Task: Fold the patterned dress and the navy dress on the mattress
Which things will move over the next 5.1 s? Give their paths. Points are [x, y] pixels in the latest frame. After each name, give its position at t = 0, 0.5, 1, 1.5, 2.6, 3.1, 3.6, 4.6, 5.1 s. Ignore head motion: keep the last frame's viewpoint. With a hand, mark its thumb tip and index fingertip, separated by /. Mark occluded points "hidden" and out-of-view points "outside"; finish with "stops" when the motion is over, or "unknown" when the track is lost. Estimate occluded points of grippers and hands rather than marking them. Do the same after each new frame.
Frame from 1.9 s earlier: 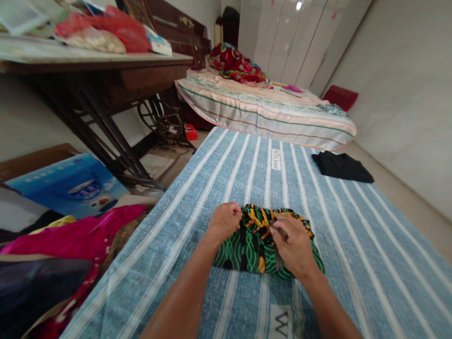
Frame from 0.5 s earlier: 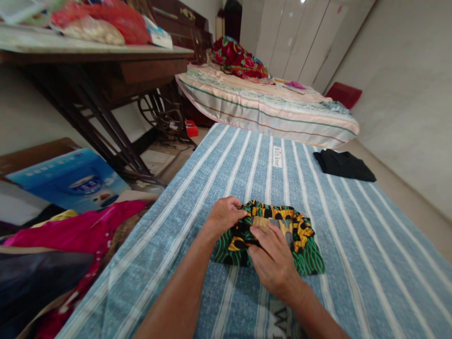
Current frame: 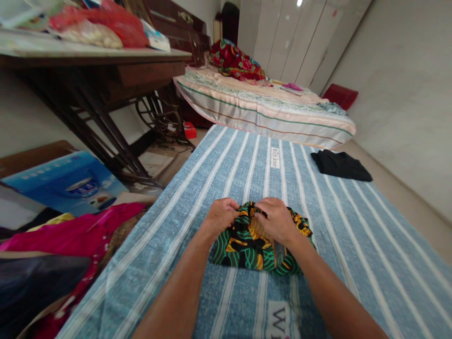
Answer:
left hand: [237, 216]/[240, 211] [236, 216]/[239, 210] [234, 215]/[239, 212] [233, 218]/[239, 217] [235, 215]/[240, 218] [237, 212]/[238, 213] [237, 206]/[242, 202] [258, 204]/[261, 202] [260, 211]/[261, 208]
right hand: [258, 213]/[255, 213] [255, 212]/[253, 214] [258, 210]/[256, 214] [258, 210]/[252, 206] [254, 210]/[253, 210] [265, 233]/[261, 235] [279, 239]/[276, 236] [291, 214]/[290, 209] [293, 213]/[290, 213]

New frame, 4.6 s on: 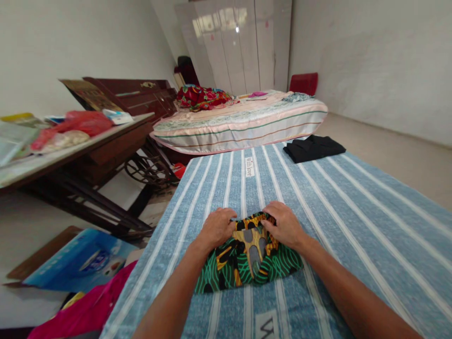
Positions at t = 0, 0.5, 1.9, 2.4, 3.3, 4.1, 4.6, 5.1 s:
left hand: [231, 224]/[236, 220] [235, 230]/[238, 226] [244, 225]/[239, 226] [244, 224]/[239, 225] [236, 237]/[239, 242] [244, 223]/[242, 224] [242, 221]/[245, 221] [264, 227]/[266, 233]
right hand: [265, 221]/[262, 217] [269, 219]/[266, 220] [269, 217]/[268, 221] [270, 219]/[267, 222] [270, 240]/[269, 249] [270, 216]/[269, 219] stops

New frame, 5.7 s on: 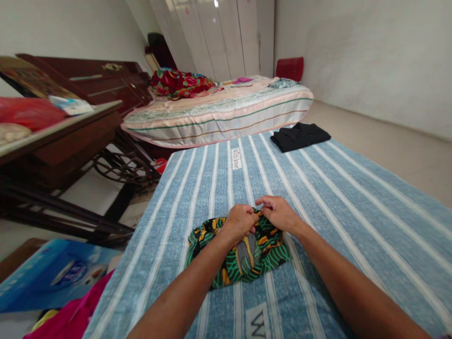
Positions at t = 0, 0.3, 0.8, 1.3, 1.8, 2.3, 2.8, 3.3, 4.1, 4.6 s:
left hand: [257, 220]/[256, 222] [255, 221]/[255, 220] [256, 220]/[256, 219] [257, 220]/[256, 217] [257, 222]/[256, 211] [256, 220]/[257, 212] [256, 221]/[255, 209] [255, 223]/[257, 214] [231, 256]/[237, 245] [237, 265]/[230, 240]
right hand: [264, 211]/[255, 207] [263, 213]/[256, 212] [264, 219]/[264, 217] [266, 239]/[263, 242] [244, 248]/[242, 250] [275, 222]/[272, 220] [277, 219]/[273, 221] [249, 240]/[245, 240] [249, 237]/[243, 238] [246, 237]/[241, 239]

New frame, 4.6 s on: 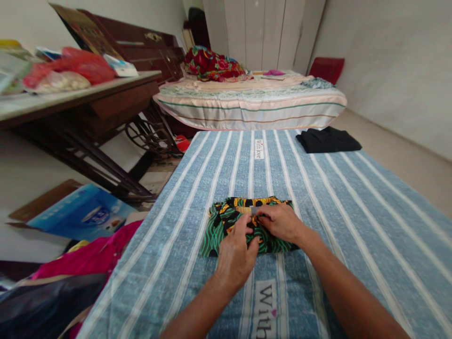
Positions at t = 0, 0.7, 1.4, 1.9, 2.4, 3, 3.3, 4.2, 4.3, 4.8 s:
left hand: [253, 238]/[250, 216] [253, 242]/[262, 232] [256, 241]/[262, 233] [289, 208]/[296, 213] [285, 206]/[288, 210] [288, 206]/[290, 208] [288, 206]/[290, 208] [287, 204]/[289, 205] [290, 204]/[289, 204] [226, 228]/[231, 228]
right hand: [263, 218]/[257, 219] [270, 219]/[266, 221] [303, 218]/[301, 221] [293, 227]/[296, 236] [293, 230]/[299, 239] [293, 233]/[302, 242] [296, 233]/[300, 224] [292, 236]/[287, 233] [293, 239]/[288, 235] [284, 239]/[280, 234]

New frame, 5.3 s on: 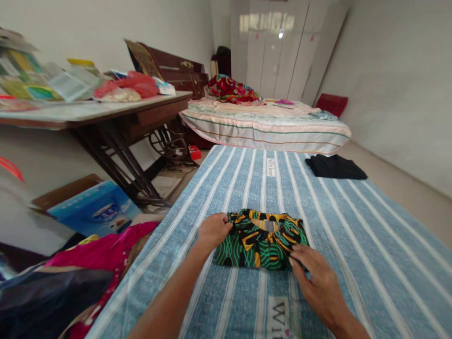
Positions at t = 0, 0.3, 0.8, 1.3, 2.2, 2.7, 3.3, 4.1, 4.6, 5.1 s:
green, yellow and black patterned dress: [260, 241] [275, 237] [285, 241] [293, 234] [298, 220] [320, 202] [347, 186] [338, 149] [337, 155] [337, 153]
left hand: [229, 225]/[227, 227] [227, 219]/[224, 223] [230, 222]/[223, 228] [234, 222]/[226, 227] [235, 222]/[232, 224] [242, 221]/[238, 217] [269, 192]/[264, 183] [317, 147]/[313, 146] [316, 153]/[313, 152] [312, 157]/[308, 156]
right hand: [295, 261]/[290, 255] [301, 256]/[294, 252] [307, 233]/[307, 231] [299, 231]/[305, 238] [298, 228]/[302, 234] [298, 232]/[294, 225] [323, 201]/[319, 195] [354, 142]/[355, 143] [355, 156]/[355, 155] [333, 153]/[336, 155]

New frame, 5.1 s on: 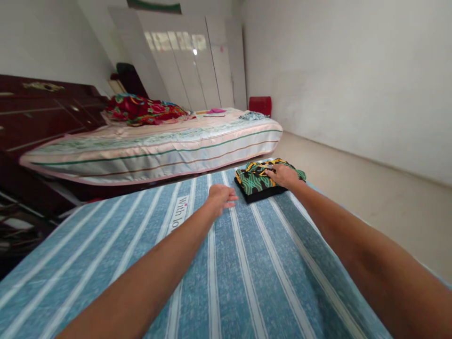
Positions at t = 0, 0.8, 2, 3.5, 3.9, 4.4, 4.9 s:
green, yellow and black patterned dress: [265, 177] outside stops
right hand: [266, 171]/[272, 170] outside unknown

